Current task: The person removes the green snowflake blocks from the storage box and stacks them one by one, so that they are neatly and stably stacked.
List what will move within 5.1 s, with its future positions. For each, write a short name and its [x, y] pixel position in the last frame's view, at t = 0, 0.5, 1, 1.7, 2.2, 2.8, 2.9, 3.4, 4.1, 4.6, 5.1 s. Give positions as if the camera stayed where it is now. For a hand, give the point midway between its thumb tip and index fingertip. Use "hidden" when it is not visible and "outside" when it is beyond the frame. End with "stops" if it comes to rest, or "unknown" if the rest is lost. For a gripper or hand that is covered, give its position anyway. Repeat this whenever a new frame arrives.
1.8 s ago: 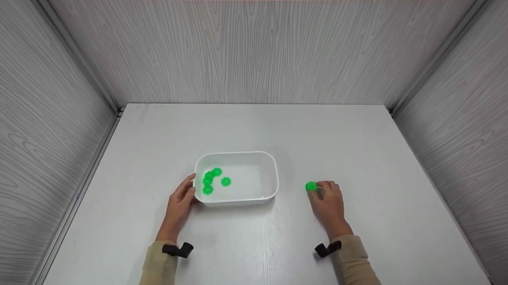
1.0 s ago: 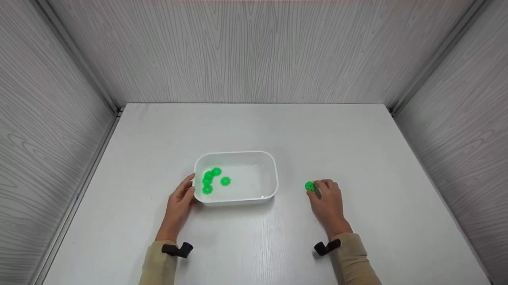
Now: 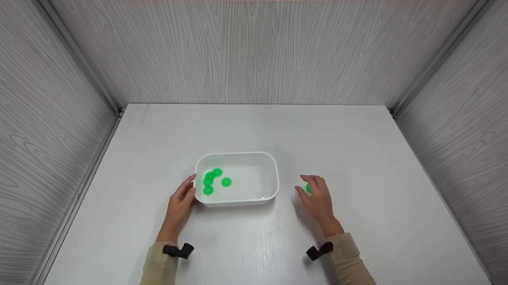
right hand: [295, 178] [281, 173] [265, 173] [242, 170] [230, 168] [221, 175] stops

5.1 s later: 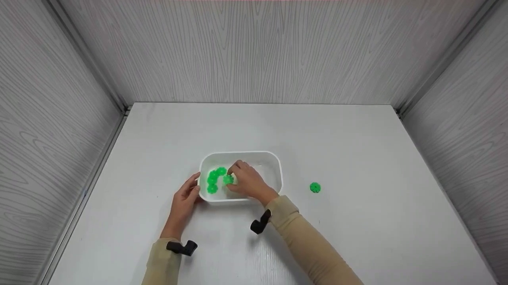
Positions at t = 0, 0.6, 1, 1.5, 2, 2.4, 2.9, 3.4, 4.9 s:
green snowflake block: [229, 180] [234, 180] [240, 177] [251, 176] [262, 175] [271, 178] [281, 182] [298, 185] [316, 186]
right hand: [225, 176] [232, 176] [238, 173] [249, 172] [260, 172] [268, 175] [278, 179] [295, 182] [312, 182]

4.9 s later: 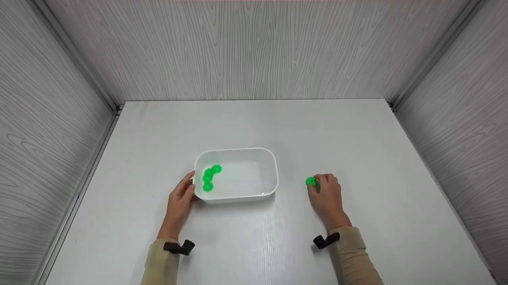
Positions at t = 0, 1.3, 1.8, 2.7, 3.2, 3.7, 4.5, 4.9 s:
right hand: [308, 177] [303, 168] [292, 168] [259, 166] [239, 165] [225, 162] [213, 161] [212, 162]

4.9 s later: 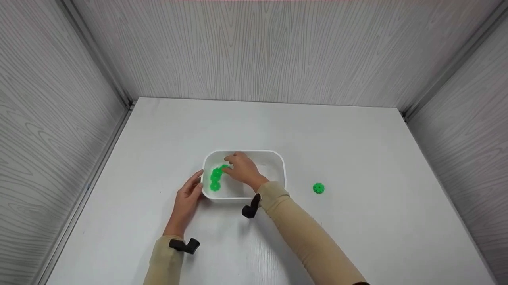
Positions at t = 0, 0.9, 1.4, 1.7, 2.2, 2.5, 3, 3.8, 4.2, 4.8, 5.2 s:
green snowflake block: [225, 168] [225, 169] [224, 171] [224, 172] [223, 174] [224, 175] [226, 174] [239, 173] [244, 174] [255, 177] [267, 176]
right hand: [221, 162] [222, 168] [222, 169] [222, 170] [221, 171] [222, 173] [223, 172] [236, 170] [242, 170] [253, 173] [265, 172]

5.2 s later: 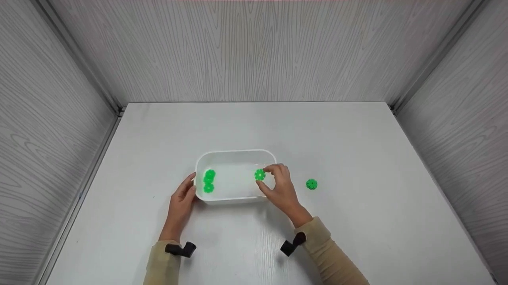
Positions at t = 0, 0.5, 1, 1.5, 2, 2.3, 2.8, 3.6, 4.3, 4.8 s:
green snowflake block: [260, 175] [278, 173] [293, 176] [307, 179] [312, 182] stops
right hand: [257, 171] [276, 170] [290, 173] [305, 177] [309, 179] [309, 180] [310, 178] [298, 172] [270, 166] [248, 166]

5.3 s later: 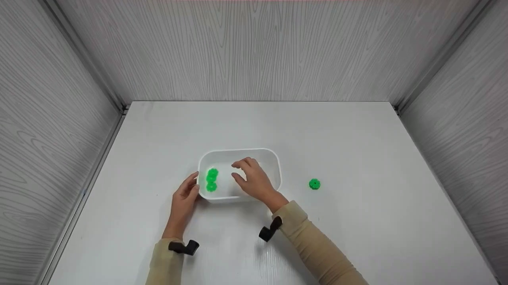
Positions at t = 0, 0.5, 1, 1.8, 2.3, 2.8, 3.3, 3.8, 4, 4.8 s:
green snowflake block: [213, 173] [213, 173] [213, 173] [213, 173] [213, 173] [212, 173] [212, 174] [210, 174] [212, 173] [223, 174]
right hand: [230, 166] [218, 165] [210, 163] [208, 166] [210, 171] [211, 170] [211, 173] [209, 172] [211, 170] [221, 171]

